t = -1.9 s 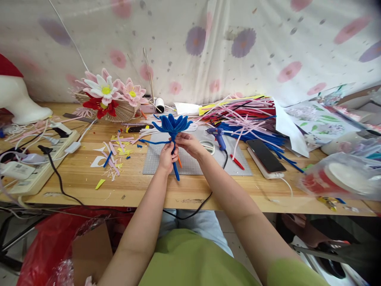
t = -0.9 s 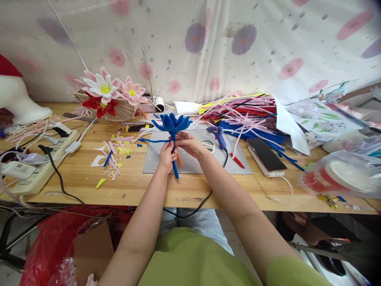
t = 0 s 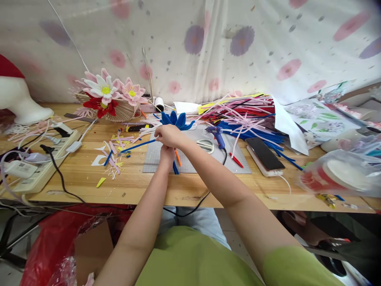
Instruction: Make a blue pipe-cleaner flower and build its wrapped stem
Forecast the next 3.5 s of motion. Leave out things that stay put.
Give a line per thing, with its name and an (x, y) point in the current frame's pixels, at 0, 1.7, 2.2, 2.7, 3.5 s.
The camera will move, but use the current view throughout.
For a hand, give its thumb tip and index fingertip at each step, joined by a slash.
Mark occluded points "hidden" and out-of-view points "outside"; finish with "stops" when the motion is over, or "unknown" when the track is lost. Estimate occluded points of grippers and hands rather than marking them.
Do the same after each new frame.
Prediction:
blue pipe-cleaner flower: (174, 124) hidden (166, 126) (171, 123) (174, 128)
blue wrapping pipe cleaner: (140, 145) (144, 152) (193, 130) (175, 138) (145, 140)
right hand: (157, 140)/(155, 138) (165, 140)/(160, 139) (179, 136)/(178, 136) (171, 140)/(171, 143) (171, 135)/(177, 132)

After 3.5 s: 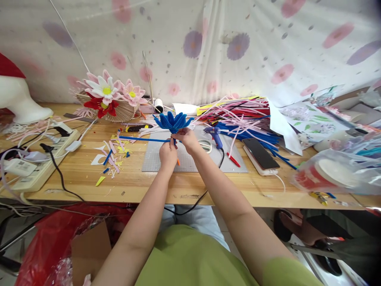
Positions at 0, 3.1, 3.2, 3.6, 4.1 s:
blue pipe-cleaner flower: (173, 128) (169, 125) (165, 128) (164, 127) (184, 124)
blue wrapping pipe cleaner: (145, 139) (157, 118) (172, 117) (185, 135) hidden
left hand: (173, 139)/(177, 145) (172, 142)/(174, 144) (169, 143)/(172, 145) (168, 142)/(168, 143) (181, 141)/(184, 141)
right hand: (170, 135)/(176, 132) (166, 133)/(163, 134) (168, 131)/(166, 132) (180, 138)/(179, 138) unknown

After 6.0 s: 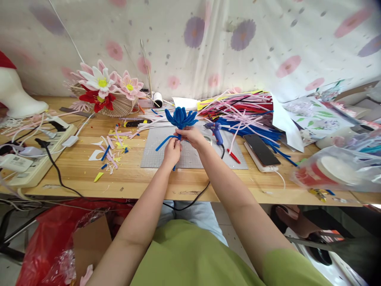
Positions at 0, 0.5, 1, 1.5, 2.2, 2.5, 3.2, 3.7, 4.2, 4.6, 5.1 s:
blue pipe-cleaner flower: (180, 122) (174, 124) (167, 120) (169, 116) (164, 121) (163, 117) (170, 114) (178, 117) stops
blue wrapping pipe cleaner: (165, 145) (170, 144) (189, 135) (184, 133) (175, 131) (185, 132) (167, 136) (160, 137) (160, 136) (162, 138) (178, 142)
right hand: (175, 130)/(177, 131) (170, 141)/(165, 141) (184, 132)/(183, 134) unknown

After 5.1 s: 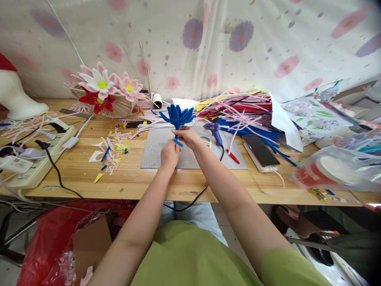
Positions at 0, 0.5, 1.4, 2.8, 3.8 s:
blue pipe-cleaner flower: (178, 121) (175, 122) (152, 137) (160, 128) (157, 125)
blue wrapping pipe cleaner: (178, 143) (170, 143) (177, 149) (179, 138) (176, 141)
left hand: (179, 143)/(181, 146) (175, 140)/(176, 138) (172, 137)/(169, 139) (175, 134)/(175, 137) (175, 119)/(174, 126)
right hand: (170, 131)/(180, 130) (172, 131)/(177, 131) (177, 147)/(172, 144) (180, 134)/(181, 135) (180, 134)/(176, 135)

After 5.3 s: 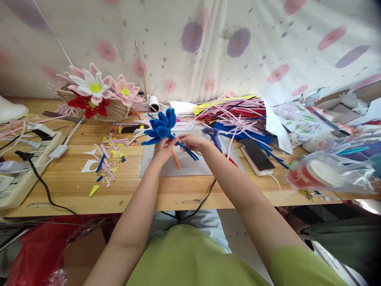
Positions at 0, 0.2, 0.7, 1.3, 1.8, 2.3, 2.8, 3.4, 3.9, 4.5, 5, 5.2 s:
blue pipe-cleaner flower: (164, 130) (165, 125) (159, 124) (158, 130) (163, 132) (156, 128) (151, 132) (160, 129) (157, 126) (150, 132) (157, 127) (162, 127)
blue wrapping pipe cleaner: (178, 143) (183, 141) (177, 142) (181, 138) (183, 141) (182, 137) (172, 140) (180, 139) (173, 147) (170, 142) (178, 139) (178, 146)
left hand: (177, 140)/(177, 140) (180, 136)/(178, 139) (176, 131)/(175, 134) (176, 134)/(175, 138) (181, 138)/(179, 139) (173, 131)/(173, 134) (171, 132)/(169, 139) (177, 136)/(177, 137) (173, 134)/(173, 136) (169, 133)/(168, 139) (173, 134)/(174, 137) (175, 137)/(175, 138)
right hand: (176, 143)/(175, 141) (178, 133)/(179, 136) (181, 142)/(184, 142) (180, 137)/(180, 138) (177, 145)/(181, 145) (178, 142)/(179, 138) (177, 147)/(171, 147) (176, 140)/(181, 142) (175, 145)/(176, 149) (174, 149)/(169, 150) (178, 138)/(181, 140) (174, 142)/(175, 144)

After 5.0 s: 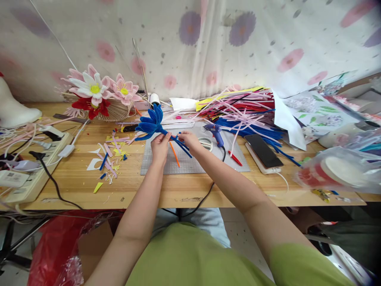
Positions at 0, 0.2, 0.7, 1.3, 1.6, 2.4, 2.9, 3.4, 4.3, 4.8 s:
blue pipe-cleaner flower: (155, 125) (159, 125) (158, 130) (144, 132) (144, 133) (145, 132) (157, 130) (153, 134) (159, 133) (148, 137)
blue wrapping pipe cleaner: (177, 137) (177, 143) (177, 145) (167, 146) (167, 142) (171, 137) (176, 141) (177, 139) (180, 146) (172, 143)
left hand: (171, 132)/(172, 134) (173, 134)/(173, 135) (176, 142)/(174, 139) (166, 136)/(162, 136) (166, 137)/(163, 137) (167, 135)/(164, 135) (175, 141)/(174, 137) (173, 135)/(171, 135) (180, 140)/(177, 140) (170, 136)/(166, 138)
right hand: (177, 135)/(180, 137) (173, 140)/(174, 141) (174, 142)/(173, 142) (174, 143)/(169, 140) (170, 149)/(165, 148) (172, 133)/(174, 136) (175, 145)/(175, 142) (177, 135)/(179, 137) (178, 148)/(178, 151) (176, 147)/(174, 144)

